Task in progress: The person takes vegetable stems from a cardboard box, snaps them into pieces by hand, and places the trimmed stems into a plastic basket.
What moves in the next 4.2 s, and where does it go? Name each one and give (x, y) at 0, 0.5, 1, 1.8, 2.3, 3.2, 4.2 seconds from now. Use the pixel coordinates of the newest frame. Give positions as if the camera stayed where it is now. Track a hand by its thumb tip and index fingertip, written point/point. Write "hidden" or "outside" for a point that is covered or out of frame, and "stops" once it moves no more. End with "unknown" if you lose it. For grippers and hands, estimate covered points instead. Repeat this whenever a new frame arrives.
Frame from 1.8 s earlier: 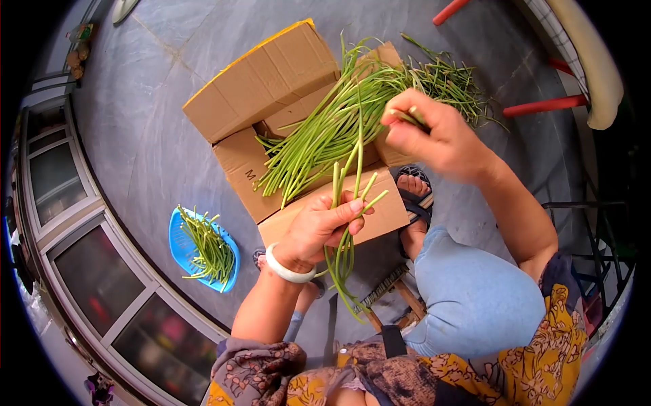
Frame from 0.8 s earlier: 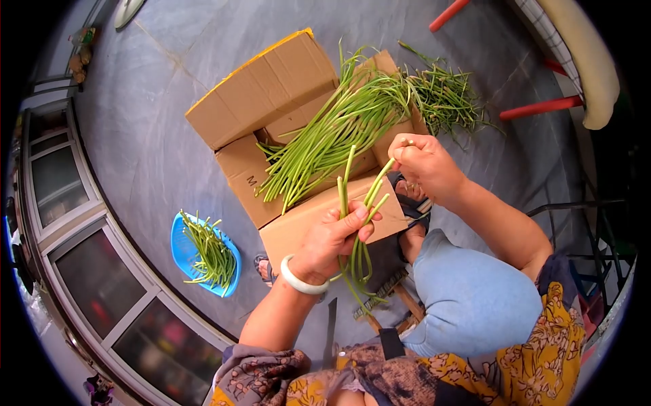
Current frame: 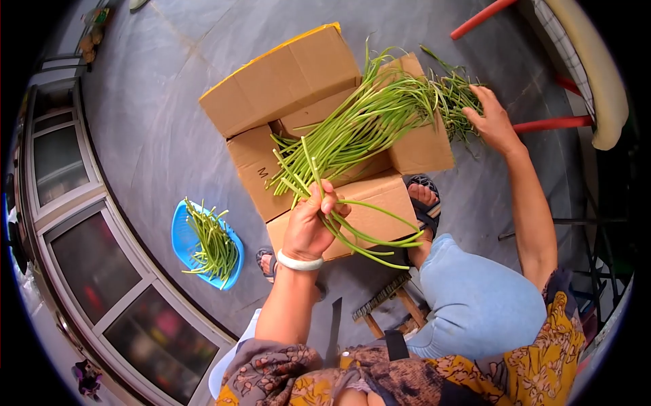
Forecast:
bunch of green garlic stems: (323, 206) (323, 193) (315, 193) (301, 159) (320, 178) (294, 219) outside
left hand: (309, 186)/(326, 189) (307, 162)/(323, 159) (303, 165)/(317, 174) (326, 138)/(339, 144) (352, 166)/(359, 168) (335, 190)/(328, 186) outside
right hand: (469, 103)/(473, 83) (363, 124)/(358, 120) (363, 122)/(356, 120) (381, 147)/(373, 142) (382, 139)/(374, 133) (425, 171)/(431, 167) outside

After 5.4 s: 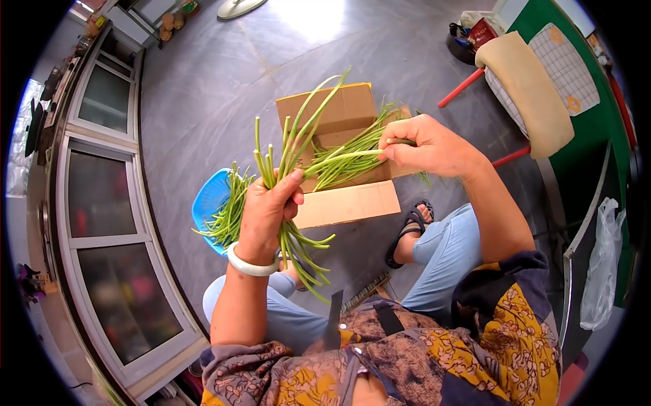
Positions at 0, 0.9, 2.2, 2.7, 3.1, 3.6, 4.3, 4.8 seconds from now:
bunch of green garlic stems: (280, 193) (287, 197) (304, 209) (309, 206) (310, 206) (311, 206) (299, 202) (307, 201)
left hand: (298, 171)/(295, 182) (307, 179)/(308, 188) (325, 198)/(328, 208) (332, 200)/(334, 211) (335, 201)/(337, 207) (336, 203)/(335, 215) (317, 184)/(314, 189) (323, 185)/(320, 192)
right hand: (391, 153)/(384, 157) (381, 137)/(386, 138) (363, 181)/(364, 178) (358, 181)/(368, 181) (353, 163)/(363, 156) (357, 181)/(355, 175) (352, 183)/(355, 185) (349, 164)/(353, 173)

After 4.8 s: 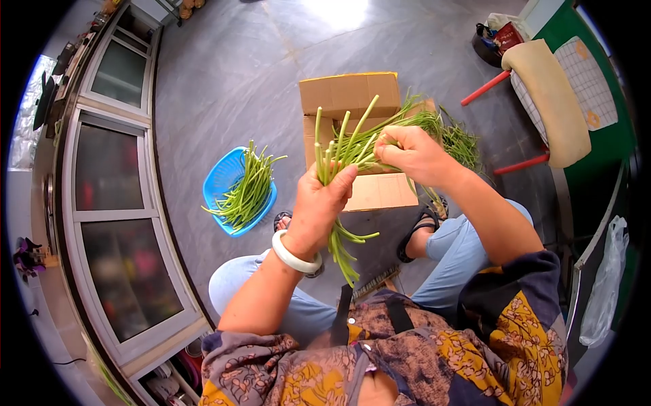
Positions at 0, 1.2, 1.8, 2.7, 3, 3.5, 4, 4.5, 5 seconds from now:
bunch of green garlic stems: (330, 185) (332, 187) (271, 167) (244, 189) (251, 181) (251, 181) (251, 181) hidden hidden
small bunch of green garlic stems: hidden hidden hidden hidden hidden hidden hidden (386, 123) (380, 168)
left hand: (352, 168)/(348, 175) (351, 159)/(358, 159) (243, 136)/(253, 138) (254, 181)/(247, 175) (263, 183)/(246, 168) (252, 197)/(243, 170) (251, 186)/(242, 161) (272, 154)/(270, 130) (367, 176)/(365, 177)
right hand: (379, 149)/(382, 159) (467, 121)/(470, 114) (436, 127)/(432, 107) (410, 148)/(397, 130) (405, 154)/(393, 138) (390, 128)/(390, 124) (394, 120)/(394, 121) (398, 119)/(398, 120) (414, 170)/(405, 170)

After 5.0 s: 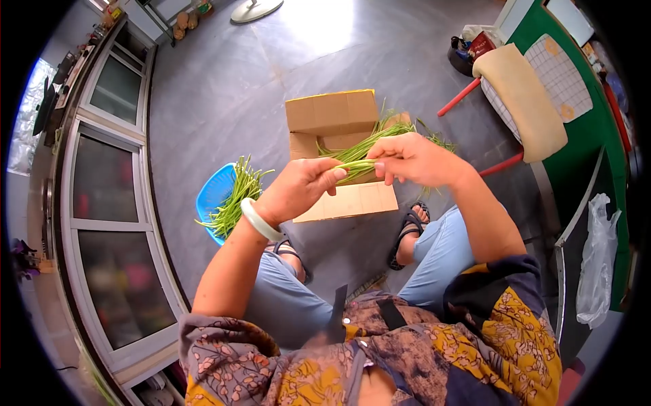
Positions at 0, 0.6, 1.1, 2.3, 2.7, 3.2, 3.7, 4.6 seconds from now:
small bunch of green garlic stems: (352, 165) (344, 157) (343, 164) (329, 158) (288, 145) (251, 147) (251, 143) (297, 128)
left hand: (341, 173)/(340, 175) (328, 157)/(322, 161) (331, 161)/(325, 169) (342, 154)/(335, 156) (307, 135)/(312, 143) (262, 142)/(270, 140) (260, 144)/(269, 142) (307, 116)/(321, 118)
right hand: (380, 165)/(374, 167) (366, 153)/(371, 163) (376, 156)/(382, 166) (372, 140)/(371, 143) (426, 112)/(424, 109) (400, 120)/(397, 116) (303, 160)/(302, 159) (345, 68)/(337, 78)

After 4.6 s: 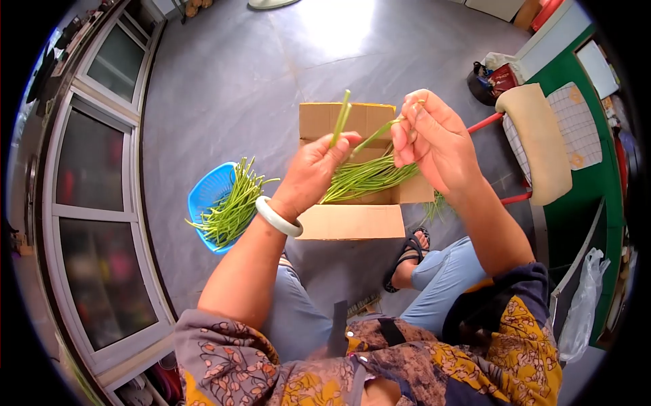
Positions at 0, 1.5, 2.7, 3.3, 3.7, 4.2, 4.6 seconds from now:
small bunch of green garlic stems: (331, 152) (348, 170) (324, 147) (343, 147) (332, 148) (346, 152) (325, 162)
left hand: (348, 142)/(359, 144) (366, 157)/(369, 169) (341, 138)/(343, 144) (360, 141)/(360, 147) (354, 140)/(350, 139) (368, 150)/(368, 157) (350, 151)/(349, 160)
right hand: (417, 103)/(406, 113) (378, 142)/(375, 146) (396, 158)/(394, 158) (390, 157)/(385, 154) (398, 142)/(396, 142) (393, 139)/(390, 138) (398, 147)/(389, 141)

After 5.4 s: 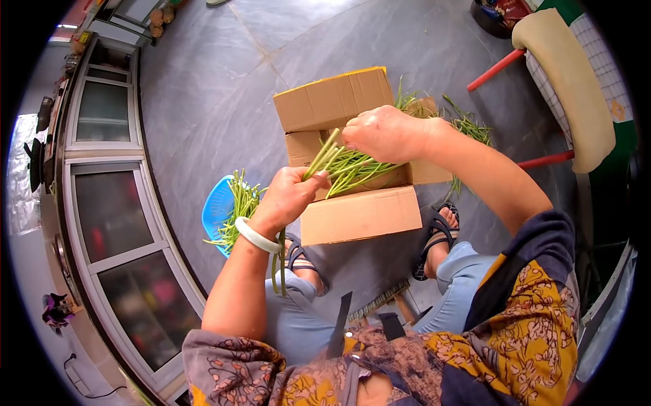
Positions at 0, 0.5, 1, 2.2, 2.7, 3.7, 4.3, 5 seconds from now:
small bunch of green garlic stems: (302, 183) (299, 179) (289, 179) (293, 180) (286, 189) (292, 181) (310, 182) (297, 180)
left hand: (327, 173)/(327, 189) (323, 163)/(329, 180) (314, 161)/(319, 178) (308, 155)/(316, 170) (277, 150)/(288, 159) (312, 167)/(320, 171) (332, 168)/(339, 181) (314, 163)/(325, 175)
right hand: (354, 147)/(355, 143) (363, 96)/(362, 108) (362, 160)/(366, 169) (419, 90)/(423, 94) (402, 95)/(395, 93) (357, 156)/(356, 154) (341, 138)/(348, 140) (382, 97)/(381, 101)

